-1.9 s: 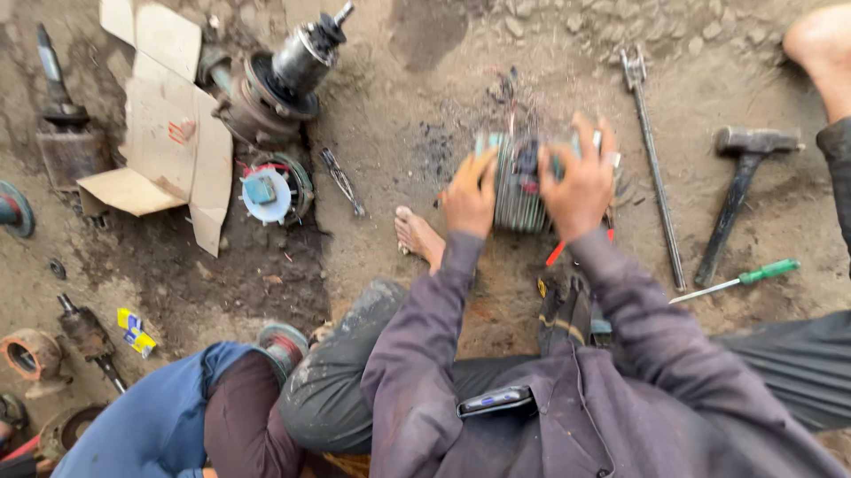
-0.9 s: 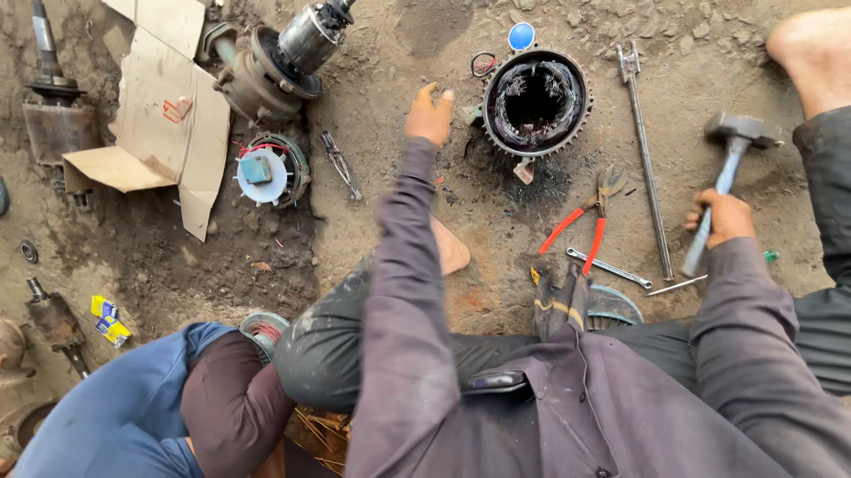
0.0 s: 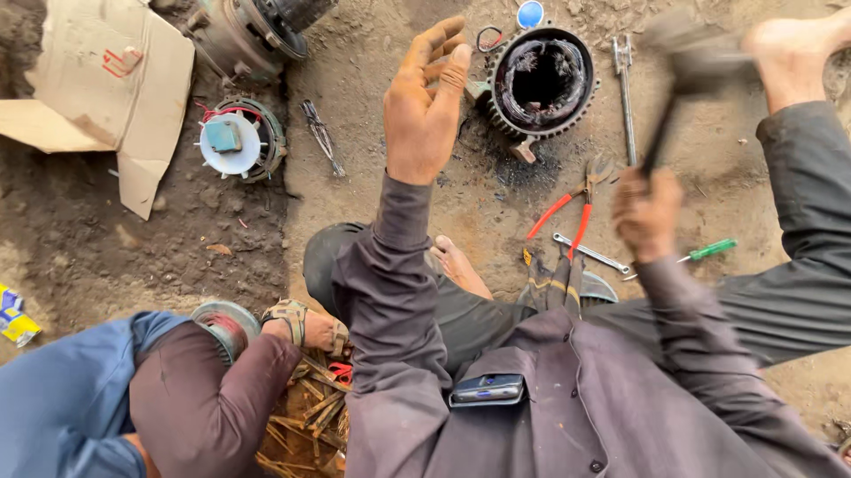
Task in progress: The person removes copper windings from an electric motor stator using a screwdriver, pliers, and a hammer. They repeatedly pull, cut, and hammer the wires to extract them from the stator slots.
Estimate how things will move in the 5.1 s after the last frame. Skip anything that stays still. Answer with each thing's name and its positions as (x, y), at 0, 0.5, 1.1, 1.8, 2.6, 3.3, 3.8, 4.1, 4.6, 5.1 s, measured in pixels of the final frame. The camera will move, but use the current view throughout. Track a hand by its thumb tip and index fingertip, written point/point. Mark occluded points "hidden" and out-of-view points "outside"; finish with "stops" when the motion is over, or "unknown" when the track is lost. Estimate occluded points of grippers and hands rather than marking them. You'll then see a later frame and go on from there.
steel hammer with dark handle: (668, 119) (750, 74) (800, 116) (773, 65) (759, 33) (694, 29) (732, 48) (583, 86) (714, 62) (674, 95)
left hand: (462, 60)/(453, 28) (446, 55)/(442, 19) (445, 61)/(443, 28) (444, 58)/(441, 24) (436, 60)/(433, 28) (438, 52)/(437, 19) (433, 56)/(432, 22) (437, 49)/(435, 21) (430, 52)/(427, 25) (429, 50)/(428, 23)
right hand: (638, 164)/(635, 176) (711, 159)/(685, 168) (834, 114)/(767, 136) (766, 110)/(716, 130) (717, 103)/(686, 111) (647, 114)/(634, 119) (726, 111)/(676, 133) (571, 132)/(568, 138) (658, 142)/(630, 151) (657, 164)/(638, 190)

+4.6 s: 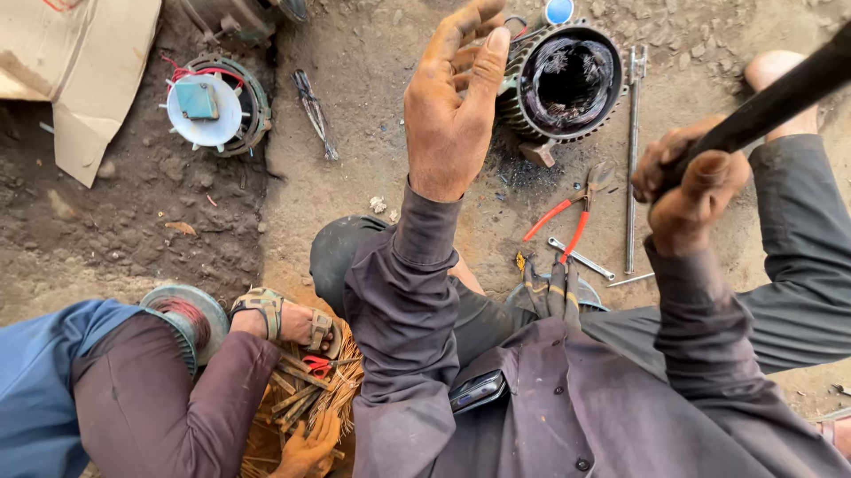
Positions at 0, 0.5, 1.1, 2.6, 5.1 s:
finned electric motor stator: (565, 84) (565, 84) (565, 84) (570, 92) (560, 151)
steel hammer with dark handle: (785, 97) (708, 118) (623, 144) (646, 281) (695, 174)
left hand: (499, 45)/(492, 13) (498, 42)/(495, 10) (507, 50)/(504, 9) (560, 133)/(578, 105) unknown
right hand: (699, 167)/(662, 170) (675, 183)/(650, 206) (617, 199)/(609, 222) (626, 300)/(628, 308) (700, 231)/(697, 250)

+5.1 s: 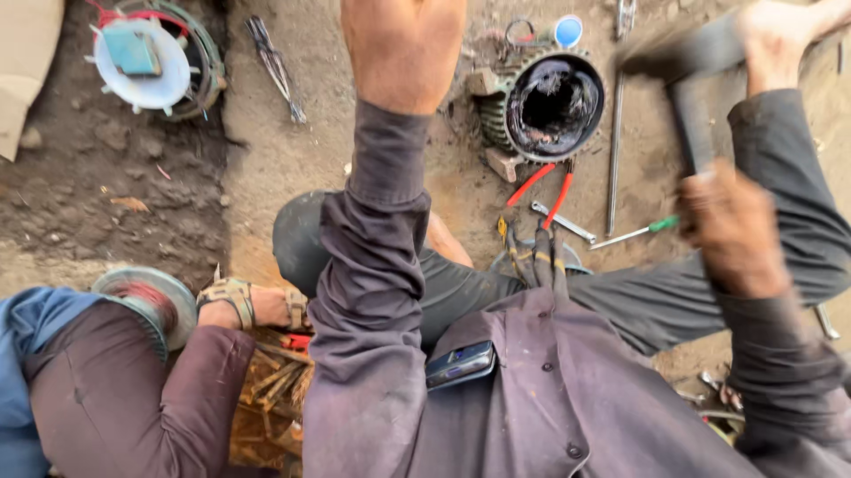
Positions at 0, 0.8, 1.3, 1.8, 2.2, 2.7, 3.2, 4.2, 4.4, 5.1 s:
steel hammer with dark handle: (691, 126) (665, 138) (708, 117) (610, 137) (747, 151) (726, 163) (606, 161) (639, 201) (591, 77) (620, 101)
right hand: (695, 185)/(688, 206) (680, 180)/(689, 176) (714, 157)/(704, 182) (635, 155)/(660, 147) (723, 193)/(656, 195) (715, 204)/(666, 211) (604, 204)/(582, 225) (685, 188)/(692, 152) (644, 62)/(657, 14) (669, 106)/(704, 67)

